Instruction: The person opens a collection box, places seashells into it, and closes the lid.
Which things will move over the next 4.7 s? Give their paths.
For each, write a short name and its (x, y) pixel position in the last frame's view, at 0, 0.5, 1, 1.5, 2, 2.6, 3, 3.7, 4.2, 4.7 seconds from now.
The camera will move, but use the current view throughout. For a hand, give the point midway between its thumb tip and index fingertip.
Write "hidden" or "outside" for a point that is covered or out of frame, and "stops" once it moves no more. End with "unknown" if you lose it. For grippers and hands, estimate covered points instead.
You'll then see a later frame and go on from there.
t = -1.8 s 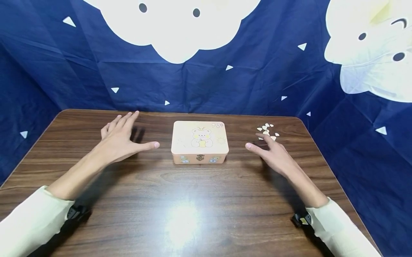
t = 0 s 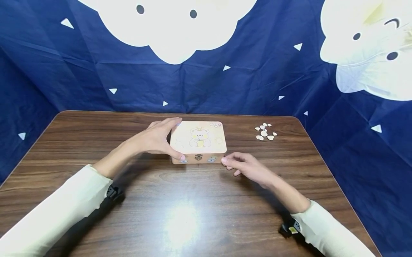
right hand: (217, 162) (209, 164) (199, 160) (193, 163) (192, 166) (193, 163) (198, 161) (206, 142) stops

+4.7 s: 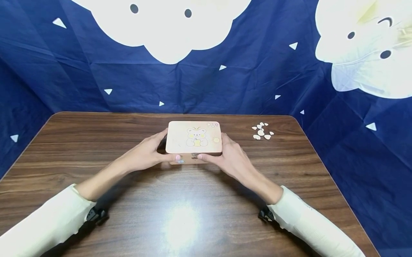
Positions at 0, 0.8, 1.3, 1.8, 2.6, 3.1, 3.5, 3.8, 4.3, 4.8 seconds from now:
pink tin box with hinged bear lid: (194, 142) (194, 142) (194, 141) (194, 137) (194, 131) (194, 132) (195, 134) stops
left hand: (170, 140) (168, 125) (167, 122) (165, 114) (163, 113) (165, 115) (166, 118) (166, 119) (166, 121) (162, 123)
right hand: (202, 144) (206, 126) (211, 120) (214, 115) (217, 110) (214, 114) (213, 116) (212, 118) (214, 119) (223, 123)

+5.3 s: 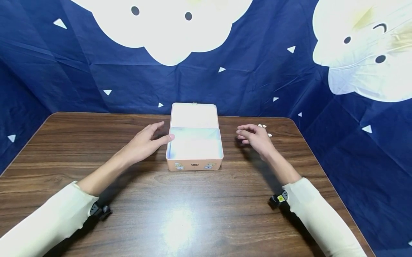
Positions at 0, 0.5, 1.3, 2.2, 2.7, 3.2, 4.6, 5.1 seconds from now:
left hand: (163, 127) (169, 137) (170, 138) (178, 140) (177, 140) (170, 139) (166, 145) (166, 145)
right hand: (233, 129) (239, 130) (251, 128) (264, 131) (265, 133) (264, 134) (263, 138) (261, 141)

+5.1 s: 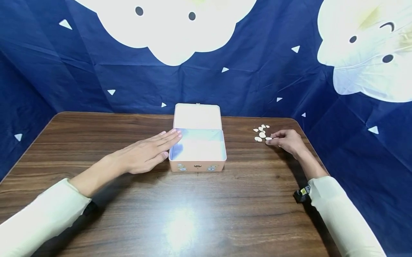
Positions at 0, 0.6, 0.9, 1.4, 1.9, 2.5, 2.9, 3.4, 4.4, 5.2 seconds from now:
small white seashell: (268, 139) (268, 139) (268, 139) (268, 138) (266, 133) (250, 129) (243, 129) (236, 130) (221, 130) (207, 131)
right hand: (265, 141) (264, 141) (264, 141) (264, 140) (260, 135) (245, 131) (237, 130) (230, 131) (215, 131) (201, 133)

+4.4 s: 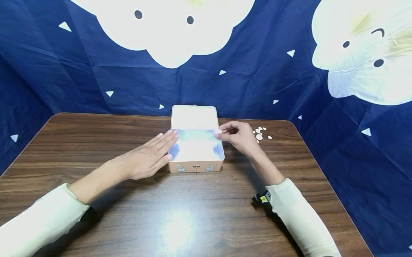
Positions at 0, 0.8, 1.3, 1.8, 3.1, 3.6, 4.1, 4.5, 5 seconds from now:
small white seashell: (218, 131) (205, 132) (198, 133) (202, 146) stops
right hand: (212, 133) (199, 134) (192, 134) (192, 133) (205, 132) (212, 133) (219, 135) (226, 137) (234, 138)

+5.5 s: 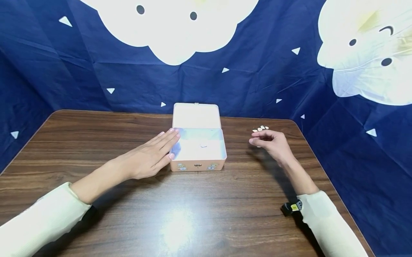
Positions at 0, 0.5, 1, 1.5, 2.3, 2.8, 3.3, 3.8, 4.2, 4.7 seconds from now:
small white seashell: (258, 140) (258, 140) (258, 140) (258, 140) (257, 140) (256, 140) (256, 141) (255, 141) (251, 138) (245, 137)
right hand: (246, 138) (255, 137) (257, 137) (259, 137) (254, 141) (254, 143) (253, 143) (251, 143) (246, 141) (240, 140)

